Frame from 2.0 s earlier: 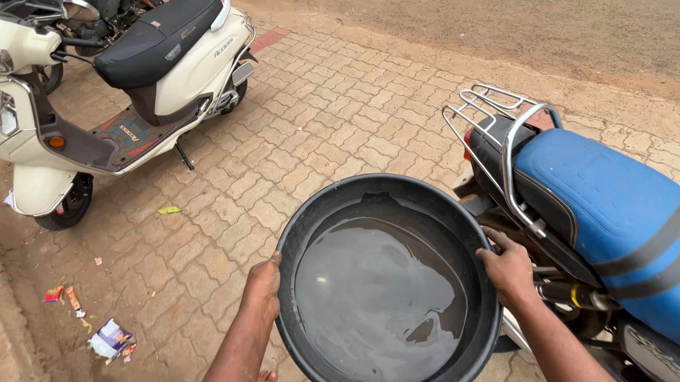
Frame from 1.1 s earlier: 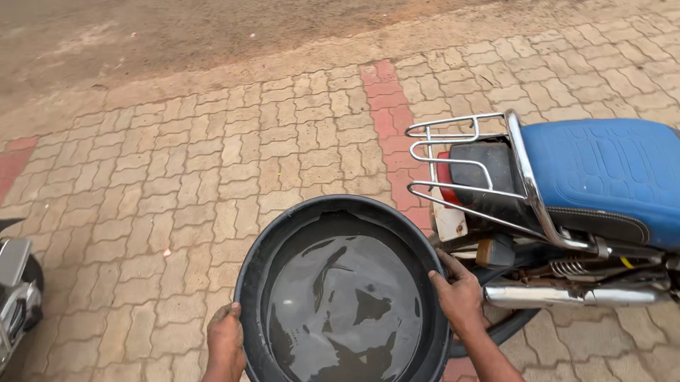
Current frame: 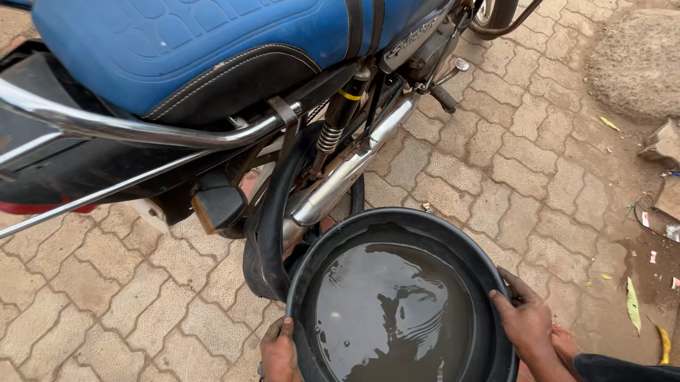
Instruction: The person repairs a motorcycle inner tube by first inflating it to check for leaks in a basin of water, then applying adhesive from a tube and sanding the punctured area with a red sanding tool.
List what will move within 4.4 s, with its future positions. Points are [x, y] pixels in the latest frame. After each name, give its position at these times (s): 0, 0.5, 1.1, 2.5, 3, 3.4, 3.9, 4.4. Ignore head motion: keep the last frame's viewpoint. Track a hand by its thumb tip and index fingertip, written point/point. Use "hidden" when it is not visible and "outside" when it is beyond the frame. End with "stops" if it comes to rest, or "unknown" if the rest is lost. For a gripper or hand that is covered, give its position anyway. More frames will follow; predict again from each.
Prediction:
black plastic basin: [402, 310] [411, 251] [404, 247] [406, 266] stops
black inner tube with blue stripe: [278, 207] [278, 207] [278, 207] [254, 253] [302, 277] [303, 289] [306, 265] [298, 263]
air hose with brass nozzle: [428, 209] [428, 209] [428, 209] [431, 257] [388, 269] [387, 272] [431, 209] [406, 213]
left hand: [287, 318]/[288, 320] [339, 240]/[341, 241] [342, 242]/[341, 238] [304, 300]/[302, 297] [277, 341]/[290, 321] [342, 332]/[341, 319] [299, 241]/[264, 222] [271, 234]/[274, 224]
right hand: [490, 290]/[498, 267] [475, 235]/[483, 221] [465, 226]/[464, 220] [428, 266]/[433, 256] [389, 282]/[400, 265] [380, 270]/[381, 262] [419, 226]/[428, 213] [399, 226]/[406, 215]

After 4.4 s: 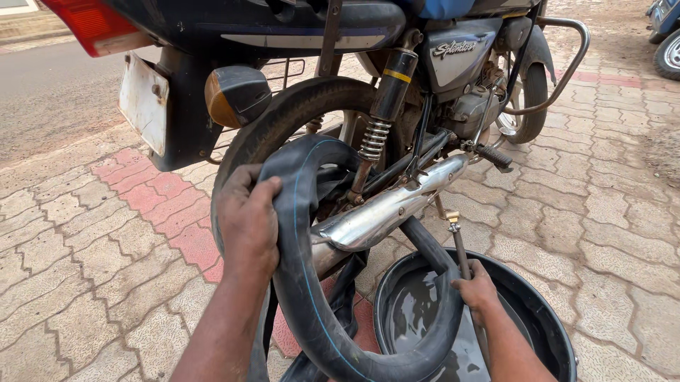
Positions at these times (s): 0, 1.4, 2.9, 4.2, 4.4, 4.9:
black inner tube with blue stripe: [313, 286] [332, 300] [323, 309] [324, 310] [324, 311] [335, 297]
air hose with brass nozzle: [461, 255] [359, 270] [323, 287] [326, 289] [325, 289] outside
left hand: [277, 178]/[283, 171] [321, 269]/[313, 259] [309, 277]/[302, 264] [313, 278]/[304, 261] [314, 278]/[305, 259] [309, 259]/[301, 246]
right hand: [453, 281]/[461, 268] [360, 252]/[374, 244] [329, 250]/[317, 273] [327, 247]/[316, 273] [325, 248]/[315, 274] [416, 286]/[425, 282]

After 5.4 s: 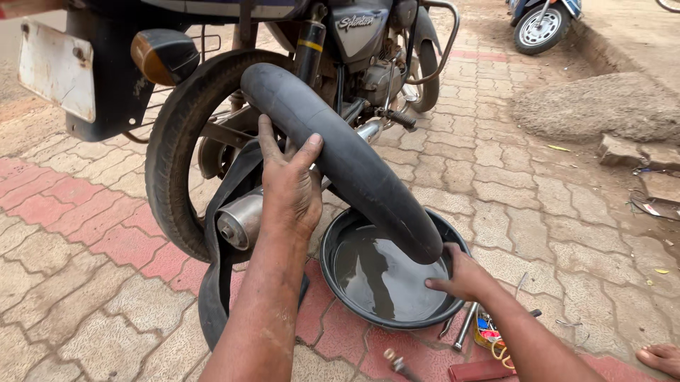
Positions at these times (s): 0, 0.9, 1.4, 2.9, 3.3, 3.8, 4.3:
black plastic basin: [393, 267] [401, 233] stops
black inner tube with blue stripe: [345, 159] [294, 135] [301, 144] [318, 107] [320, 118] [319, 126] [317, 118]
left hand: [315, 142]/[268, 120] [227, 175]/[209, 182] [290, 187]/[247, 143] [270, 140]/[263, 111] [260, 159]/[250, 131] [255, 154]/[244, 127] [247, 154]/[233, 124]
right hand: [424, 284]/[441, 241] [352, 120]/[341, 74] [356, 125]/[353, 90] [304, 153]/[312, 96] [295, 133]/[299, 100] [419, 130]/[408, 135] [423, 122]/[403, 127]

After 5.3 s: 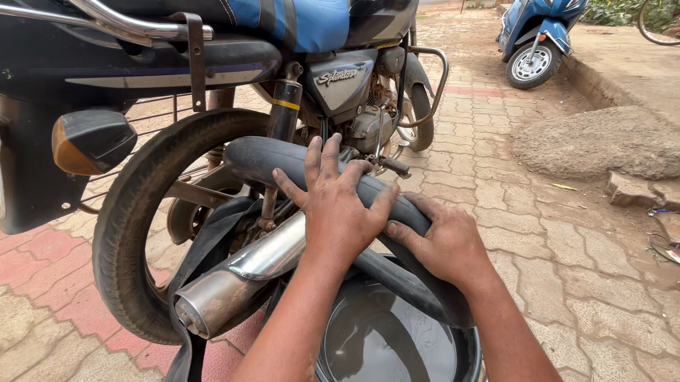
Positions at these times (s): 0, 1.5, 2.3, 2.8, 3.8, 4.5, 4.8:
black inner tube with blue stripe: [367, 196] [373, 159] [376, 172] [324, 208] stops
left hand: [400, 204]/[370, 170] [360, 115]/[305, 126] [356, 128]/[304, 132] [294, 166]/[277, 155] [287, 180]/[294, 165] [288, 182]/[295, 171] [285, 183]/[295, 171]
right hand: [387, 231]/[409, 200] [488, 176]/[473, 173] [474, 189]/[453, 172] [423, 296]/[422, 256] [411, 303]/[421, 262] [414, 292]/[424, 267] [413, 293]/[423, 271]

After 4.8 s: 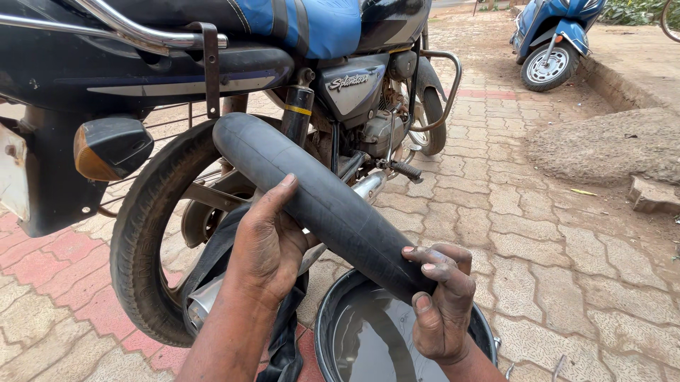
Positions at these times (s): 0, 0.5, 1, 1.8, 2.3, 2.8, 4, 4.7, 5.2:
black inner tube with blue stripe: [329, 207] [361, 188] [345, 186] [359, 199] [298, 261] [253, 284] [337, 307] [322, 294] [324, 298]
left hand: [289, 181]/[299, 170] [391, 201]/[324, 166] [383, 201]/[323, 167] [346, 186]/[315, 179] [225, 195]/[251, 187] [179, 212]/[218, 204] [276, 238]/[293, 219] [275, 261]/[278, 232] [293, 275]/[245, 236]
right hand: [417, 291]/[427, 269] [430, 209]/[414, 157] [389, 219]/[371, 168] [420, 199]/[406, 157] [366, 371]/[367, 296] [294, 334]/[307, 301] [547, 372]/[554, 369] outside unknown

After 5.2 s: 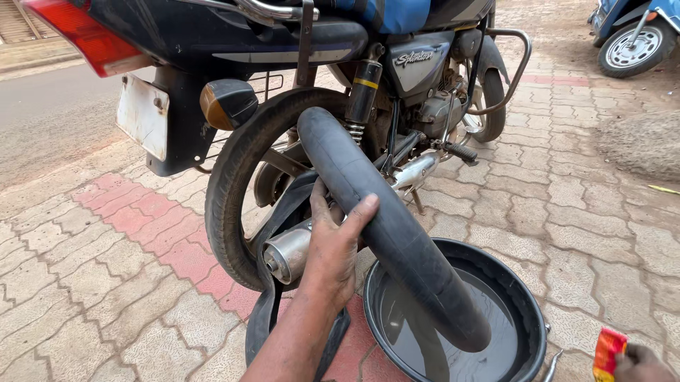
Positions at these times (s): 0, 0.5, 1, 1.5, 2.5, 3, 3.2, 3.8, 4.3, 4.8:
black inner tube with blue stripe: [388, 228] [378, 230] [367, 231] [380, 239] [353, 264] stops
red and yellow adhesive tube: hidden [480, 112] [423, 150] [446, 156] [407, 170] [415, 168] [425, 167] [423, 173] stops
small yellow adhesive cap: hidden hidden hidden hidden hidden hidden [351, 173] [356, 180] [359, 185] [328, 172]
left hand: [370, 201]/[324, 179] [346, 168]/[335, 150] [363, 158]/[295, 141] [377, 178]/[315, 152] [344, 167]/[341, 198] [353, 163]/[348, 195] [348, 163]/[348, 168] [354, 174]/[353, 177] [349, 165]/[356, 201] [315, 163]/[337, 194]

